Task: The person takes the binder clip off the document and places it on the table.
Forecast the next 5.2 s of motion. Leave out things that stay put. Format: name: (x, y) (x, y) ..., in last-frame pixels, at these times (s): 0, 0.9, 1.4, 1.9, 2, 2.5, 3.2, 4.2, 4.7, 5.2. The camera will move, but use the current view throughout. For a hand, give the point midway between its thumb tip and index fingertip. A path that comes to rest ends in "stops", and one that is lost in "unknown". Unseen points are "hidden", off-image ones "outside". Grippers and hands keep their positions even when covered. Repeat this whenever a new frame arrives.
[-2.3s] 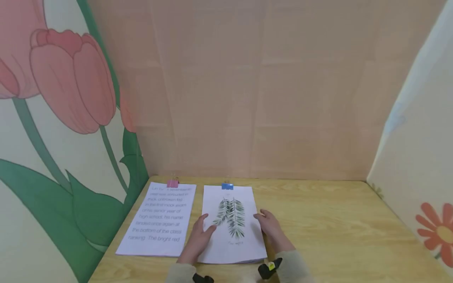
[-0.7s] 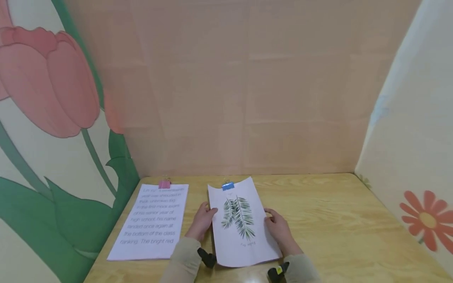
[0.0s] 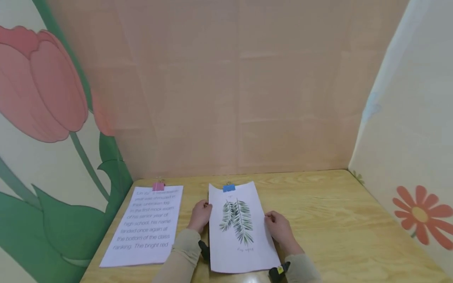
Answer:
paper stack with leaf illustration: (239, 226) (243, 229) (245, 229) (247, 228) (247, 227) (252, 227) (256, 230) (258, 234) stops
blue binder clip: (229, 188) (233, 188) (235, 187) (240, 183) (240, 182) (245, 180) (251, 181) (252, 184) (252, 186) (254, 188)
left hand: (219, 205) (221, 205) (222, 204) (224, 203) (225, 203) (228, 202) (233, 202) (235, 204) stops
right hand: (275, 218) (281, 219) (282, 219) (284, 210) (283, 207) (275, 190) (268, 173) (262, 178) (262, 176) (263, 180)

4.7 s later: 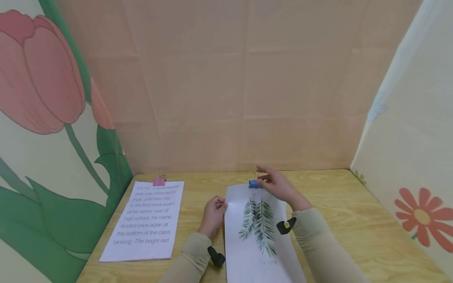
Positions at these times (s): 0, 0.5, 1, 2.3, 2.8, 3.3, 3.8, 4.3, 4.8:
blue binder clip: (254, 184) (256, 186) (257, 186) (259, 186) (263, 177) (267, 179) (281, 185) (290, 192) (298, 200)
right hand: (265, 175) (266, 178) (266, 180) (268, 178) (274, 171) (280, 172) (294, 177) (305, 183) (312, 191)

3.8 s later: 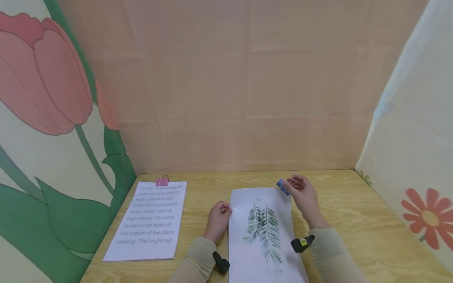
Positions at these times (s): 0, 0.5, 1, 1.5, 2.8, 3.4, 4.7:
blue binder clip: (283, 186) (293, 193) (301, 200) (305, 205) (313, 211) (313, 213) (314, 216)
right hand: (297, 178) (308, 184) (315, 192) (318, 197) (326, 204) stops

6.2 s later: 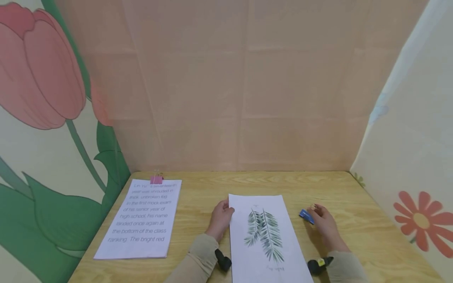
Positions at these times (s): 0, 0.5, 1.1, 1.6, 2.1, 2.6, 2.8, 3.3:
left hand: (240, 205) (238, 204) (234, 204) (229, 203) (222, 203) (219, 204) stops
right hand: (321, 206) (325, 206) (327, 200) (316, 199) (295, 199) (278, 201) (271, 201) (260, 203)

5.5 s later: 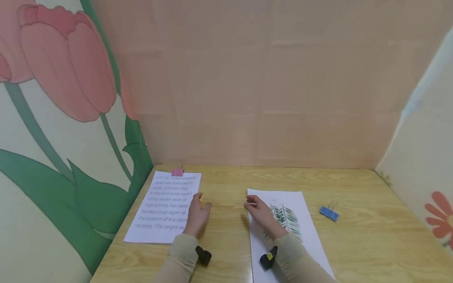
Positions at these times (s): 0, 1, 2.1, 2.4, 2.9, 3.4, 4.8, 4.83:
left hand: (214, 198) (201, 198) (191, 196) (186, 198) (181, 199) (178, 199) (162, 199) (162, 199)
right hand: (252, 201) (245, 200) (233, 201) (230, 201) (226, 202) (222, 204) (212, 209) (212, 209)

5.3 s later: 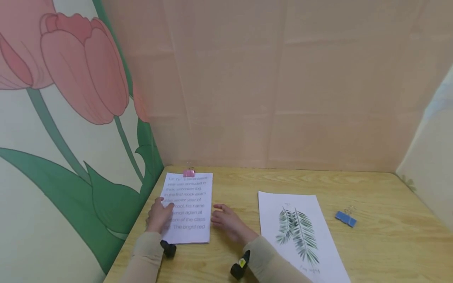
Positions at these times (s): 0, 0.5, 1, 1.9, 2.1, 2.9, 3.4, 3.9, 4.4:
text document with pink clip: (185, 207) (190, 209) (201, 211) (211, 214) (213, 215) (216, 220) (219, 222) (226, 228) (225, 228)
left hand: (174, 202) (175, 201) (181, 203) (191, 204) (193, 204) (197, 199) (200, 199) (205, 205) (204, 197)
right hand: (222, 210) (227, 211) (231, 216) (248, 214) (251, 213) unknown

